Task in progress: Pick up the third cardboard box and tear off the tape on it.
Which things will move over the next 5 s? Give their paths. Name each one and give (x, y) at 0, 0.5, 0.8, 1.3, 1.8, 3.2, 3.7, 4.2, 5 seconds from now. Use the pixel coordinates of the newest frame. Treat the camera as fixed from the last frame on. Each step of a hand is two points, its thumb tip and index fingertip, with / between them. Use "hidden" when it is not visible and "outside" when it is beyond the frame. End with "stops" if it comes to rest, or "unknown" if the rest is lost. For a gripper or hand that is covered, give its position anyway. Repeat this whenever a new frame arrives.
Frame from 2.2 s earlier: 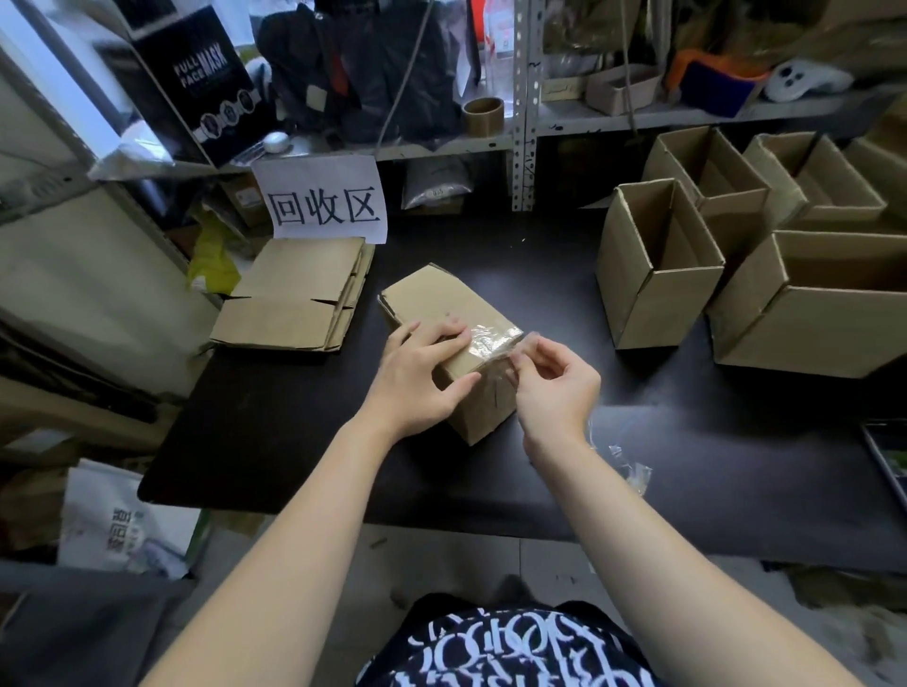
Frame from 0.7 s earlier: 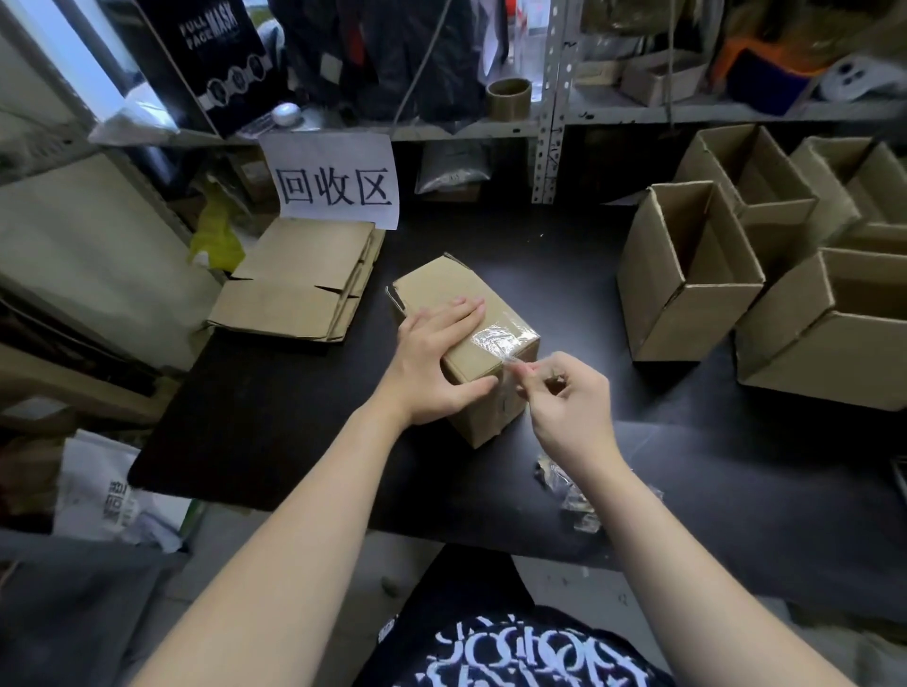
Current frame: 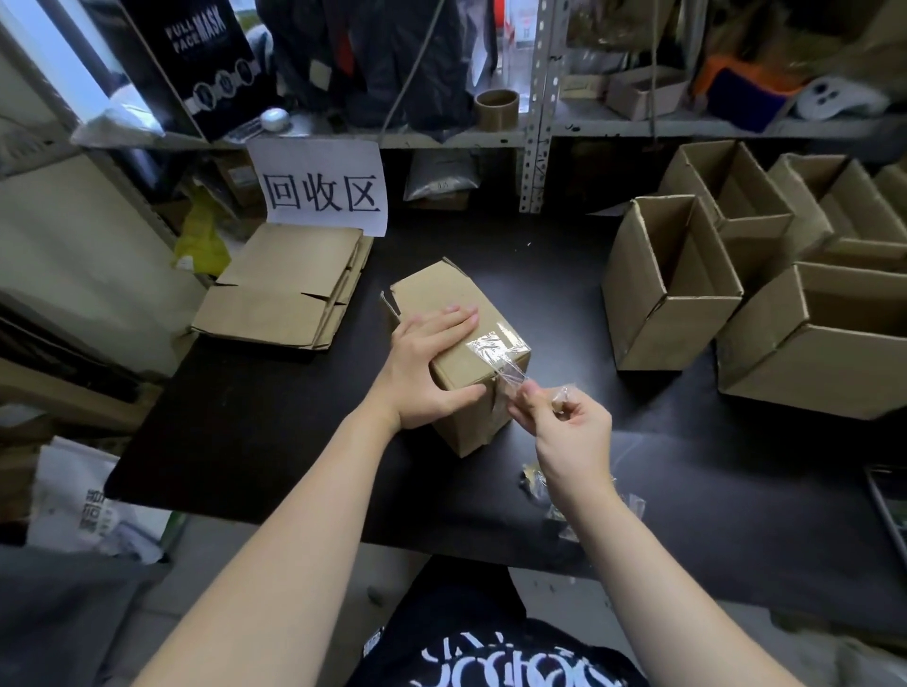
small brown cardboard box: (458, 348) (450, 354) (452, 354) (464, 354) (466, 353) (460, 345) (447, 342) (441, 330) (415, 319)
strip of clear tape: (510, 367) (498, 368) (505, 366) (544, 365) (547, 385) (513, 340) (514, 324) (541, 456) (504, 479)
left hand: (481, 385)/(476, 315) (481, 399)/(466, 322) (485, 395)/(470, 322) (488, 382)/(480, 315) (492, 382)/(483, 314) (469, 383)/(476, 306) (436, 387)/(462, 310) (426, 377)/(434, 293) (396, 358)/(389, 347)
right hand: (528, 385)/(526, 411) (479, 374)/(505, 398) (506, 375)/(523, 407) (555, 385)/(550, 408) (550, 382)/(540, 383) (530, 347)/(521, 356) (541, 332)/(529, 338) (538, 442)/(540, 446) (465, 492)/(503, 452)

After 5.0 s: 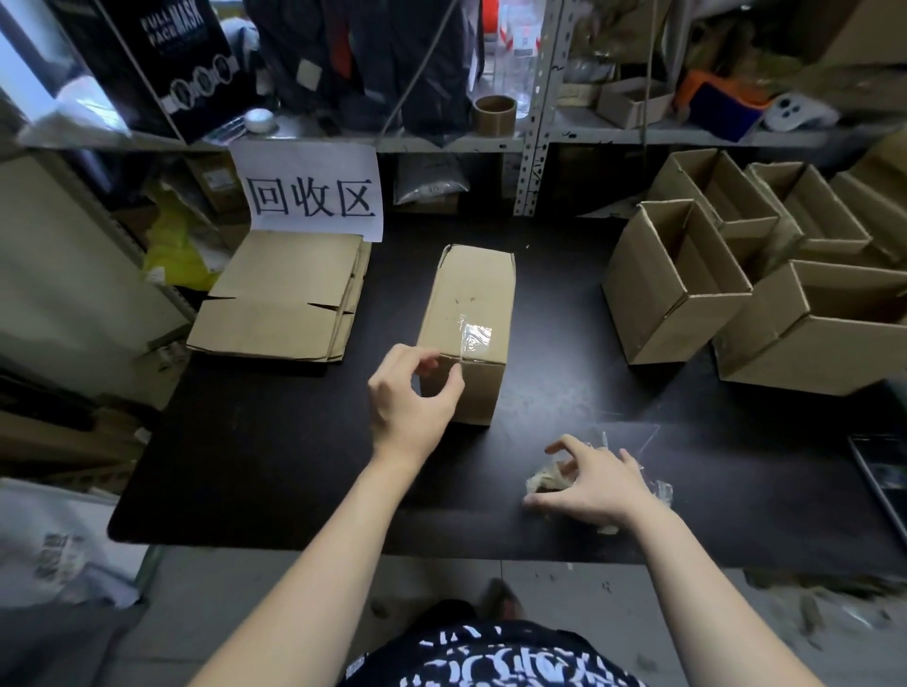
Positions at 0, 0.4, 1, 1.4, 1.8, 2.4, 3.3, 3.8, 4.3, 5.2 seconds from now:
small brown cardboard box: (468, 329) (468, 314) (462, 306) (466, 307) (465, 306) (472, 301) (453, 342) (479, 359) (474, 347) (486, 311)
strip of clear tape: (556, 479) (547, 455) hidden hidden hidden hidden hidden hidden hidden hidden
long strip of clear tape: (475, 340) (475, 340) (449, 316) (436, 320) (436, 323) (447, 318) (489, 313) (509, 346) (503, 339) (482, 371)
left hand: (450, 368)/(443, 358) (474, 358)/(462, 346) (446, 311)/(444, 312) (428, 301)/(425, 310) (421, 293)/(420, 300) (456, 294)/(452, 296) (488, 369)/(451, 279) (484, 385)/(443, 320) (486, 423)/(449, 318) (498, 384)/(446, 287)
right hand: (522, 495)/(546, 453) (554, 431)/(554, 433) (483, 341)/(489, 297) (466, 342)/(477, 304) (444, 346)/(457, 304) (457, 302)/(454, 302) (526, 298)/(513, 305) (538, 310)/(546, 321) (527, 318)/(529, 312) (492, 344)/(481, 366)

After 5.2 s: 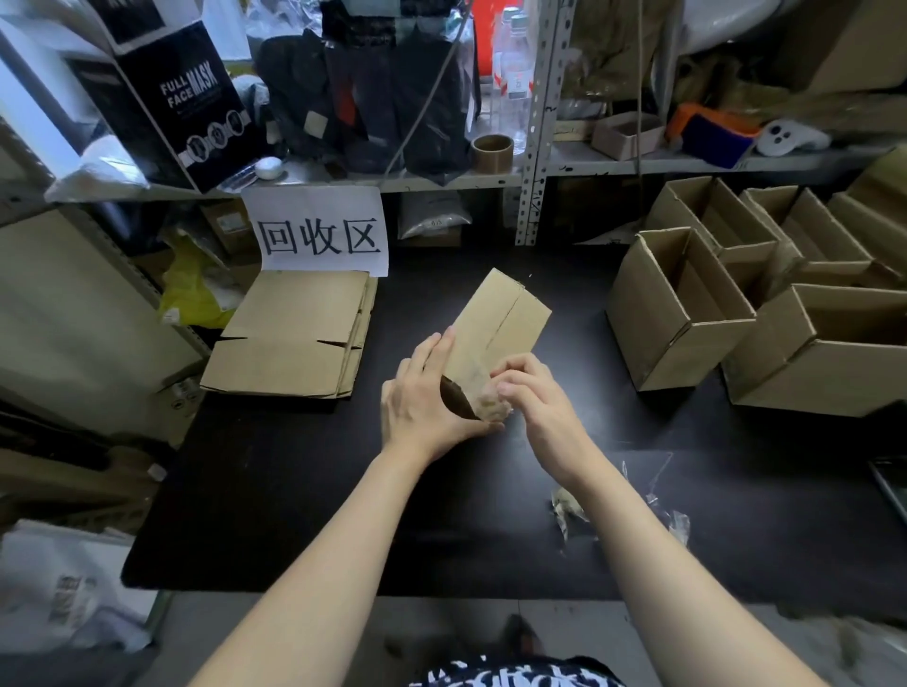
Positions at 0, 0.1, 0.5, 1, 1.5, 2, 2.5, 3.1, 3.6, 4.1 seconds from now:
small brown cardboard box: (490, 347) (492, 349) (497, 352) (493, 349) (465, 346) (488, 359) (474, 379) (467, 403) (465, 402) (444, 370)
long strip of clear tape: (490, 401) (482, 397) (481, 378) (484, 375) (489, 373) (510, 397) (513, 399) (528, 402) (516, 414) (559, 455)
left hand: (505, 420)/(450, 325) (502, 423)/(454, 330) (514, 430)/(462, 339) (509, 412)/(449, 335) (500, 381)/(433, 317) (494, 437)/(448, 329) (518, 430)/(474, 341) (500, 457)/(471, 360) (503, 453)/(468, 361) (476, 414)/(426, 332)
right hand: (497, 383)/(487, 404) (489, 381)/(488, 391) (500, 369)/(495, 371) (505, 375)/(495, 380) (517, 367)/(503, 376) (541, 390)/(529, 390) (544, 382)/(528, 387) (542, 404)/(556, 389) (520, 431)/(523, 416) (584, 458)/(590, 451)

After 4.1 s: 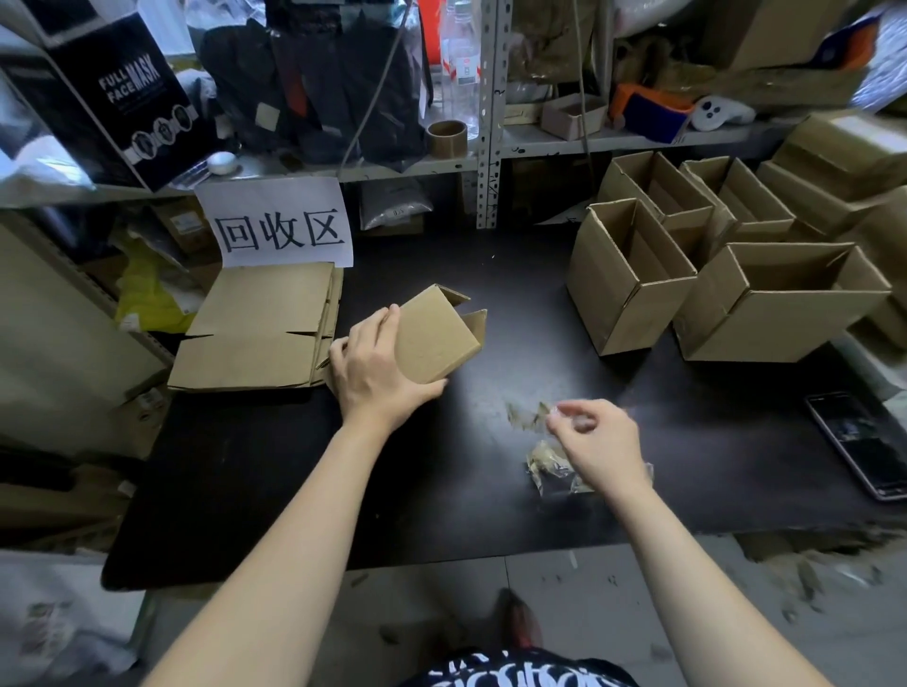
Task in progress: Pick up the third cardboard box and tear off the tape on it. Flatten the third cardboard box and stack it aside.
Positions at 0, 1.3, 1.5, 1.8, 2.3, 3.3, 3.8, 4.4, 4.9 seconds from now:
small brown cardboard box: (414, 343) (386, 405) (381, 433) (385, 436) (397, 418) (402, 408) (408, 426) (388, 378) (314, 339)
left hand: (447, 383)/(393, 308) (382, 418)/(361, 394) (334, 424)/(286, 418) (343, 439)/(318, 411) (345, 418)/(317, 393) (356, 426)/(311, 379) (366, 428)/(345, 424) (352, 396)/(320, 369) (259, 357)/(233, 338)
right hand: (551, 414)/(556, 408) (437, 407)/(452, 378) (427, 448)/(446, 404) (434, 500)/(446, 423) (442, 421)/(452, 404) (427, 392)/(441, 355) (440, 419)/(463, 396) (442, 384)/(450, 348) (354, 348)/(364, 310)

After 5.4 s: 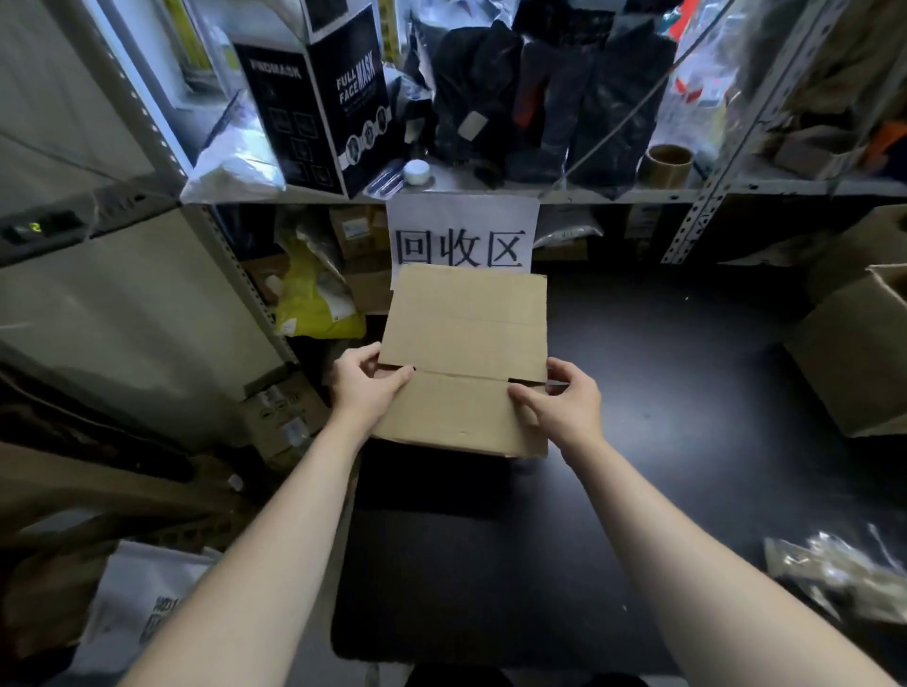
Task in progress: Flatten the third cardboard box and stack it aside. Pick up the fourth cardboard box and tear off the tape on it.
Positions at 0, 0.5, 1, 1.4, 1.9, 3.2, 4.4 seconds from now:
small brown cardboard box: (462, 360) (455, 373) (452, 368) (442, 364) stops
small brown cardboard box: (859, 350) (859, 350) (859, 350) (859, 350) (859, 350) (826, 330) (698, 388)
left hand: (410, 372)/(378, 346) (408, 386)/(383, 366) (478, 377)/(471, 329) (607, 438)/(597, 383) (783, 478)/(758, 436) outside/(847, 364) (743, 451)/(710, 404)
right hand: (512, 386)/(536, 361) (488, 391)/(518, 370) (536, 405)/(558, 369) (698, 454)/(712, 409) outside outside (815, 458)/(823, 423)

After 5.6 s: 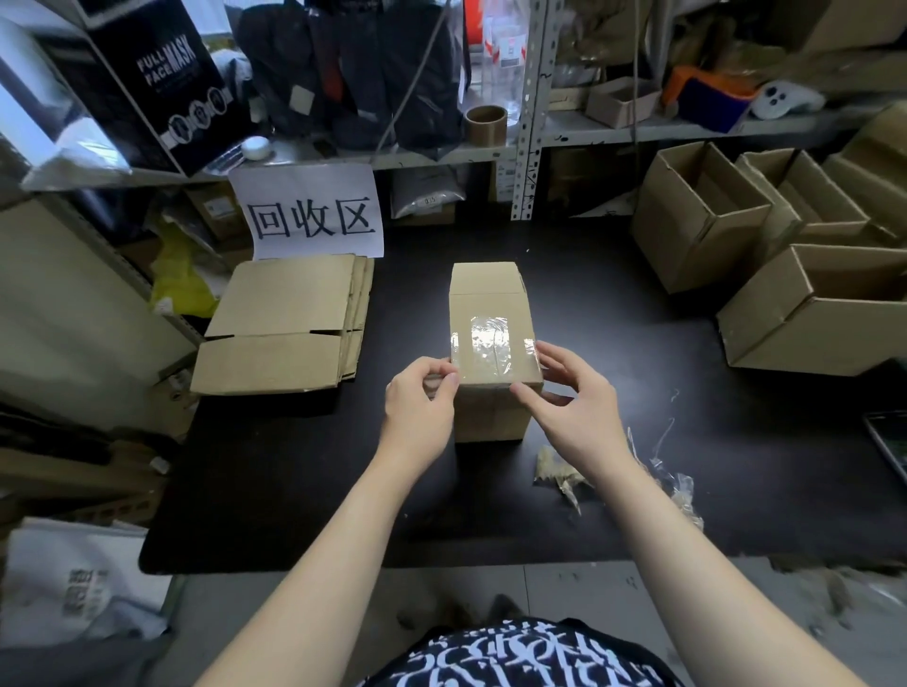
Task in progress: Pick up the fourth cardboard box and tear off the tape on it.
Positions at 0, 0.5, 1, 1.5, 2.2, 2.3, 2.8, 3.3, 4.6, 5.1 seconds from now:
small brown cardboard box: (492, 350) (503, 352) (505, 354) (506, 356) (524, 348) (514, 354) (515, 354) (511, 353) (439, 439) (437, 434)
piece of clear packing tape: (490, 344) (490, 344) (490, 344) (490, 344) (490, 344) (490, 344) (490, 344) (490, 344) (525, 411) (537, 425)
left hand: (448, 373)/(456, 372) (471, 379)/(482, 368) (497, 383)/(504, 382) (496, 380)/(499, 385) (477, 358)/(486, 346) (484, 364)/(493, 332) (501, 360)/(501, 340) (496, 368)/(499, 333) (506, 450)/(475, 371) (508, 454)/(480, 374)
right hand: (515, 385)/(532, 345) (550, 375)/(550, 352) (517, 395)/(516, 369) (514, 392)/(511, 368) (519, 379)/(529, 356) (516, 389)/(522, 370) (546, 381)/(538, 379) (520, 378)/(534, 333) (539, 400)/(538, 398) (534, 432)/(557, 423)

